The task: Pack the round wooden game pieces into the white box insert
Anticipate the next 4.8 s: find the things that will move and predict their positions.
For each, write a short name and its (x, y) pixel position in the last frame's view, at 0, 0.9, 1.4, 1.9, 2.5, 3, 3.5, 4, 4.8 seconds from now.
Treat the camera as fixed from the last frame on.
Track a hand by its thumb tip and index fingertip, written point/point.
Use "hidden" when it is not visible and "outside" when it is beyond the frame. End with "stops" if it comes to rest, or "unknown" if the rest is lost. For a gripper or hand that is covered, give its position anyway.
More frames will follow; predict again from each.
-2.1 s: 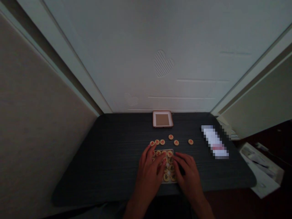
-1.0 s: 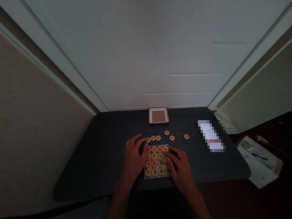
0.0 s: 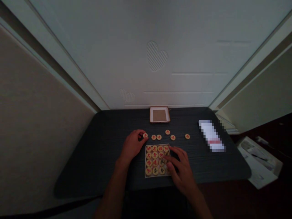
round wooden game piece with red character: (145, 136) (163, 159) (164, 161) (164, 162) (167, 160) (165, 163) (170, 162) (167, 161) (163, 164)
left hand: (147, 138)/(146, 135) (164, 159)/(164, 158) (161, 160)/(164, 159) (147, 156)/(148, 153) (148, 158)/(149, 154) (163, 164)/(165, 163) (153, 160)/(155, 158) (149, 161)/(147, 157) (148, 161)/(147, 156)
right hand: (169, 164)/(164, 158) (166, 166)/(163, 160) (166, 168)/(164, 163) (166, 169)/(163, 164) (169, 166)/(165, 160) (164, 169)/(162, 162) (170, 164)/(169, 161) (168, 164)/(167, 161) (165, 167)/(163, 165)

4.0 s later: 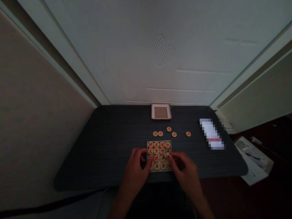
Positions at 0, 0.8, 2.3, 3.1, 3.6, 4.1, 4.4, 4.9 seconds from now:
round wooden game piece with red character: (168, 156) (164, 160) stops
round wooden game piece with red character: (155, 133) (155, 133) (154, 133) (151, 130) (157, 136) (158, 135) (165, 147) (169, 154)
left hand: (151, 157)/(148, 153) (150, 157)/(148, 151) (156, 134)/(156, 132) (153, 132)/(153, 129) (159, 137)/(159, 133) (157, 136)/(159, 132) (167, 149)/(168, 145) (171, 155)/(170, 153)
right hand: (170, 159)/(169, 157) (167, 162)/(164, 160) (180, 152)/(179, 153) (181, 153)/(179, 153) (181, 153)/(179, 153) (182, 153)/(180, 154) (180, 154)/(177, 154) (173, 159)/(170, 154)

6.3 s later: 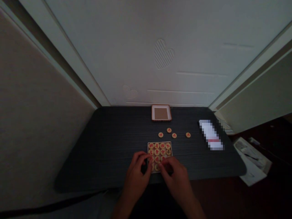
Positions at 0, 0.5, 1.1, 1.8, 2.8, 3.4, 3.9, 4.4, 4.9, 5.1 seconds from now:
round wooden game piece with red character: (188, 135) (188, 135) (188, 135) (188, 135) (166, 155) (161, 151) (163, 153) stops
left hand: (150, 161)/(152, 157) (153, 169)/(153, 160) (154, 165)/(154, 159) (151, 158)/(150, 153) (167, 153)/(167, 151) (162, 152)/(162, 148) (164, 155)/(164, 149) stops
right hand: (161, 165)/(161, 167) (161, 164)/(162, 168) (174, 158)/(172, 158) (187, 136)/(188, 133) (175, 161)/(176, 160) (173, 157)/(175, 161) (170, 159)/(171, 160) (172, 158)/(172, 161) (174, 157)/(173, 160) (175, 157)/(175, 160)

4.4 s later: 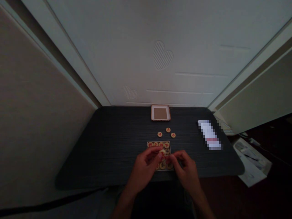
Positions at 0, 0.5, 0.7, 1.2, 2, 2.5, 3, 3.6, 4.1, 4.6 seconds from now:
round wooden game piece with red character: (162, 153) (163, 154) (162, 152) (162, 152) (169, 153) (168, 152) stops
left hand: (163, 155)/(163, 150) (163, 155)/(163, 150) (162, 155)/(162, 150) (162, 155)/(163, 150) (158, 156)/(159, 152) (154, 154)/(156, 150) (153, 152)/(155, 150) (155, 142)/(158, 139) (160, 134)/(160, 134) (164, 133)/(165, 133)
right hand: (170, 157)/(171, 160) (172, 156)/(172, 160) (173, 156)/(173, 159) (175, 156)/(174, 160) (174, 157)/(169, 153) (169, 153)/(169, 152) (170, 153)/(168, 151) (171, 153)/(169, 151) (175, 151)/(173, 150) (176, 151)/(173, 150)

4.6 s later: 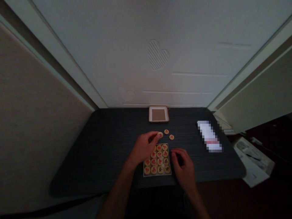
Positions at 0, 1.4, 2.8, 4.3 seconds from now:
round wooden game piece with red character: (160, 134) (168, 156) (167, 158) (166, 162)
left hand: (161, 135)/(163, 135) (166, 157)/(171, 154) (165, 158)/(167, 156) (155, 156)/(157, 154)
right hand: (174, 154)/(171, 153) (170, 163)/(167, 154) (168, 164)/(166, 156) (168, 160)/(168, 162)

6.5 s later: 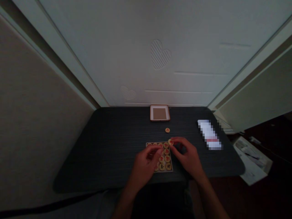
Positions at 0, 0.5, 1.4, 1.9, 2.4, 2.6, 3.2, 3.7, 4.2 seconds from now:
round wooden game piece with red character: (171, 142) (165, 153) (166, 155) (164, 159) (166, 163) (164, 165) (162, 166) stops
left hand: (161, 151)/(163, 149) (165, 154)/(165, 150) (165, 158)/(169, 152) (165, 160)/(168, 155) (154, 163)/(156, 156) (153, 163)/(154, 151) (152, 163)/(154, 151) (153, 163)/(155, 152) (158, 166)/(162, 159)
right hand: (172, 146)/(171, 141) (169, 159)/(166, 154) (169, 160)/(166, 159) (166, 160)/(165, 158) (170, 165)/(164, 162) (167, 166)/(162, 164) (165, 166)/(163, 166) (164, 166)/(163, 168) (171, 160)/(169, 160)

